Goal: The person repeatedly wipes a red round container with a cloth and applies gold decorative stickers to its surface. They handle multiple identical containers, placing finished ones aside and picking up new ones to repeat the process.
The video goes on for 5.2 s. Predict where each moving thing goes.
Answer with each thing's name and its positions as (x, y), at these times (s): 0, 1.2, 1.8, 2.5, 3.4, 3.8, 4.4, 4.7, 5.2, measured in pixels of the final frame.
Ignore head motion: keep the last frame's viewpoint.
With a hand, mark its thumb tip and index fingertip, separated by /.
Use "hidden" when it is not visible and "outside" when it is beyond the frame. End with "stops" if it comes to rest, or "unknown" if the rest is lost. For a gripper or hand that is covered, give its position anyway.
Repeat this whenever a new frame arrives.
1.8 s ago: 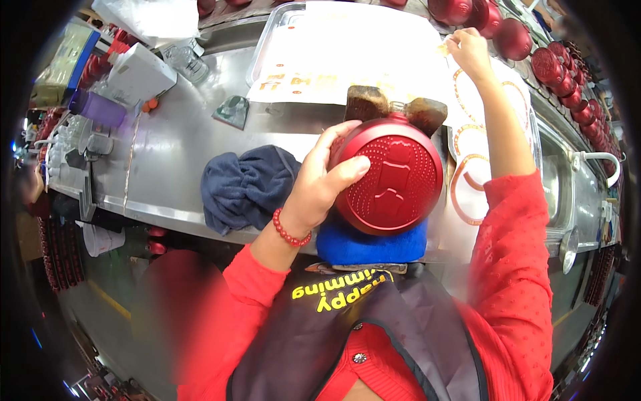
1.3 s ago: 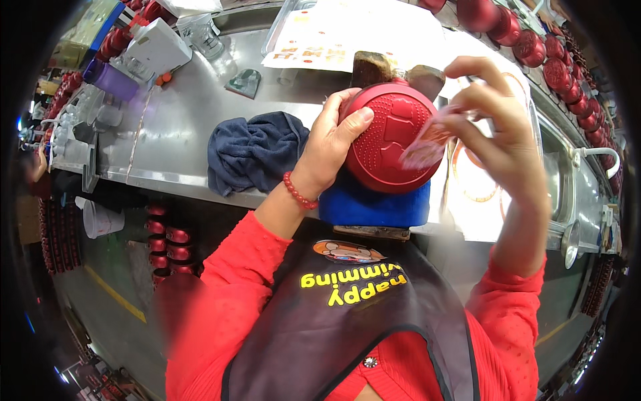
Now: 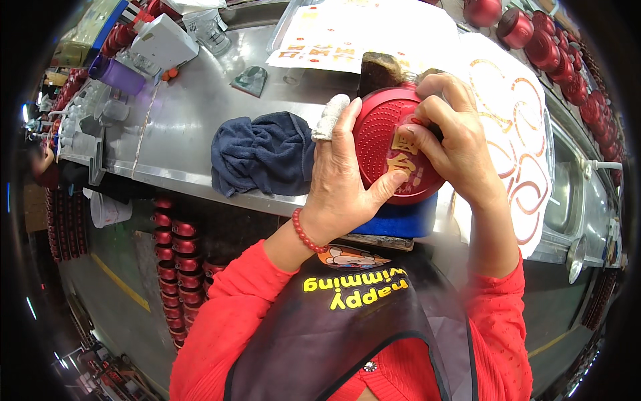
orange-gold ring decal: (527, 102) (527, 102) (527, 102) (527, 102) (527, 102) (527, 102) (525, 107) (532, 102) (506, 125)
small white cloth: (330, 117) (325, 113) (332, 82) (333, 83) (315, 162) (305, 161) hidden hidden hidden
left hand: (399, 177)/(355, 100) (395, 159)/(355, 98) (405, 118)/(369, 88) (385, 97)/(370, 80) (375, 197)/(334, 139) (357, 198)/(322, 140) (341, 210)/(295, 154) (344, 205)/(301, 149) (360, 197)/(325, 141)
right hand: (407, 127)/(424, 117) (441, 101)/(448, 90) (431, 124)/(440, 109) (430, 165)/(424, 152) (398, 204)/(387, 197) (525, 160)/(518, 141) (536, 103)/(538, 110) (546, 90)/(549, 93) (514, 107)/(517, 108)

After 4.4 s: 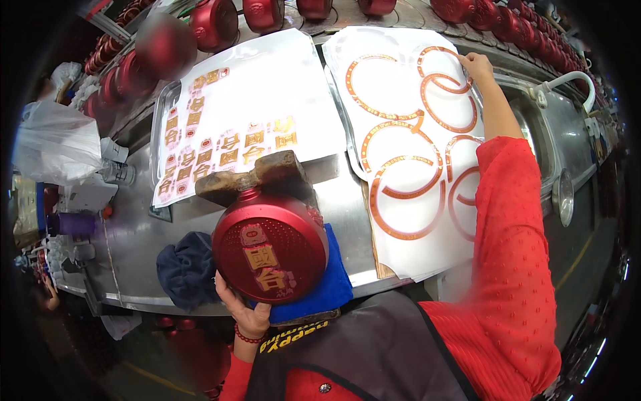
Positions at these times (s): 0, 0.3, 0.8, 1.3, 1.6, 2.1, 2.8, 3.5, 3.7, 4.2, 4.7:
orange-gold ring decal: (444, 69) (443, 66) (424, 108) (350, 300) (321, 352) (276, 277) (244, 336) (274, 241) (274, 239) (266, 246) (267, 246)
green squeegee: hidden hidden hidden hidden hidden hidden (322, 238) (312, 208) (311, 202) (307, 191) (305, 197)
small white cloth: hidden hidden hidden hidden hidden (194, 237) (188, 214) (183, 193) (188, 189) stops
left hand: (268, 300)/(217, 263) (269, 296)/(218, 259) (278, 285)/(230, 247) (334, 296)/(329, 218) (315, 330)/(315, 320) (245, 258)/(242, 253) (227, 304)/(249, 289) (235, 208)/(225, 217) (241, 204)/(228, 213) (234, 208)/(226, 219) (236, 205)/(227, 216)
right hand: (453, 58)/(460, 64) (454, 43)/(459, 43) (426, 83)/(430, 81) (377, 257)/(394, 265) (350, 294)/(362, 298) (300, 234)/(317, 228) (300, 286)/(331, 268) (308, 191)/(317, 191) (311, 196)/(286, 175) (296, 221)/(273, 192) (290, 223)/(268, 193)

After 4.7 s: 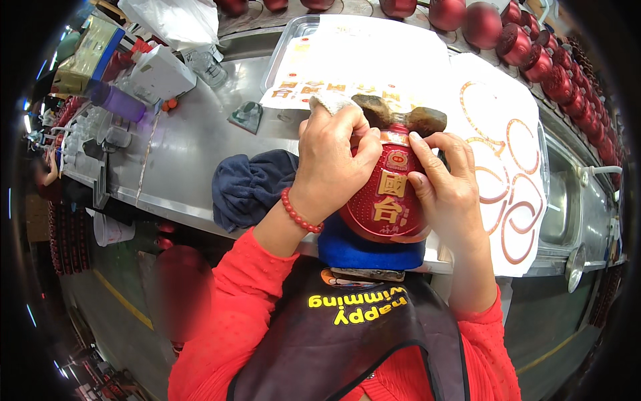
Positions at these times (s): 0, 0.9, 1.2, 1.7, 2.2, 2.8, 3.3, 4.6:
orange-gold ring decal: (395, 180) (395, 180) (394, 180) (394, 180) (395, 180) (384, 175) (376, 172) (365, 173)
small white cloth: (332, 102) (334, 103) (334, 103) (334, 101) (331, 103) (315, 113) (316, 138) (314, 170)
left hand: (373, 135)/(361, 141) (374, 139)/(362, 142) (376, 140)/(363, 142) (375, 138)/(364, 141) (374, 140)/(361, 140) (364, 143)/(346, 147) (354, 172)/(345, 176) (353, 206)/(347, 214)
right hand: (412, 173)/(413, 138) (414, 171)/(420, 139) (415, 174)/(409, 138) (411, 171)/(412, 137) (414, 172)/(410, 135) (408, 174)/(398, 139) (416, 170)/(398, 135) (411, 170)/(394, 135)

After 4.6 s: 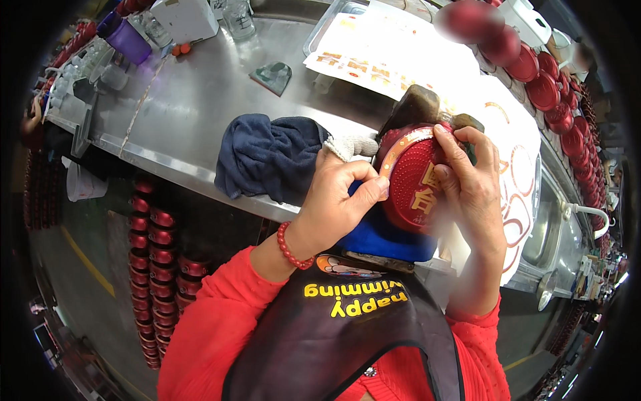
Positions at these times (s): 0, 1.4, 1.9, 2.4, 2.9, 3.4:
orange-gold ring decal: (403, 160) (404, 165) (426, 162) (445, 183) (446, 191) (436, 199)
green squeegee: (470, 152) (468, 152) (477, 172) (482, 189) (476, 196) (469, 204)
small white cloth: (351, 146) (361, 152) (377, 136) (438, 120) (446, 126) (458, 141)
left hand: (386, 191)/(375, 198) (383, 164)/(368, 154) (403, 194)/(413, 132) (445, 175)/(451, 136) (447, 183)/(453, 145) (460, 199)/(480, 155)
right hand: (442, 168)/(439, 132) (441, 167)/(439, 131) (451, 172)/(467, 130) (466, 191)/(467, 184) (457, 203)/(456, 205) (447, 220)/(449, 214)

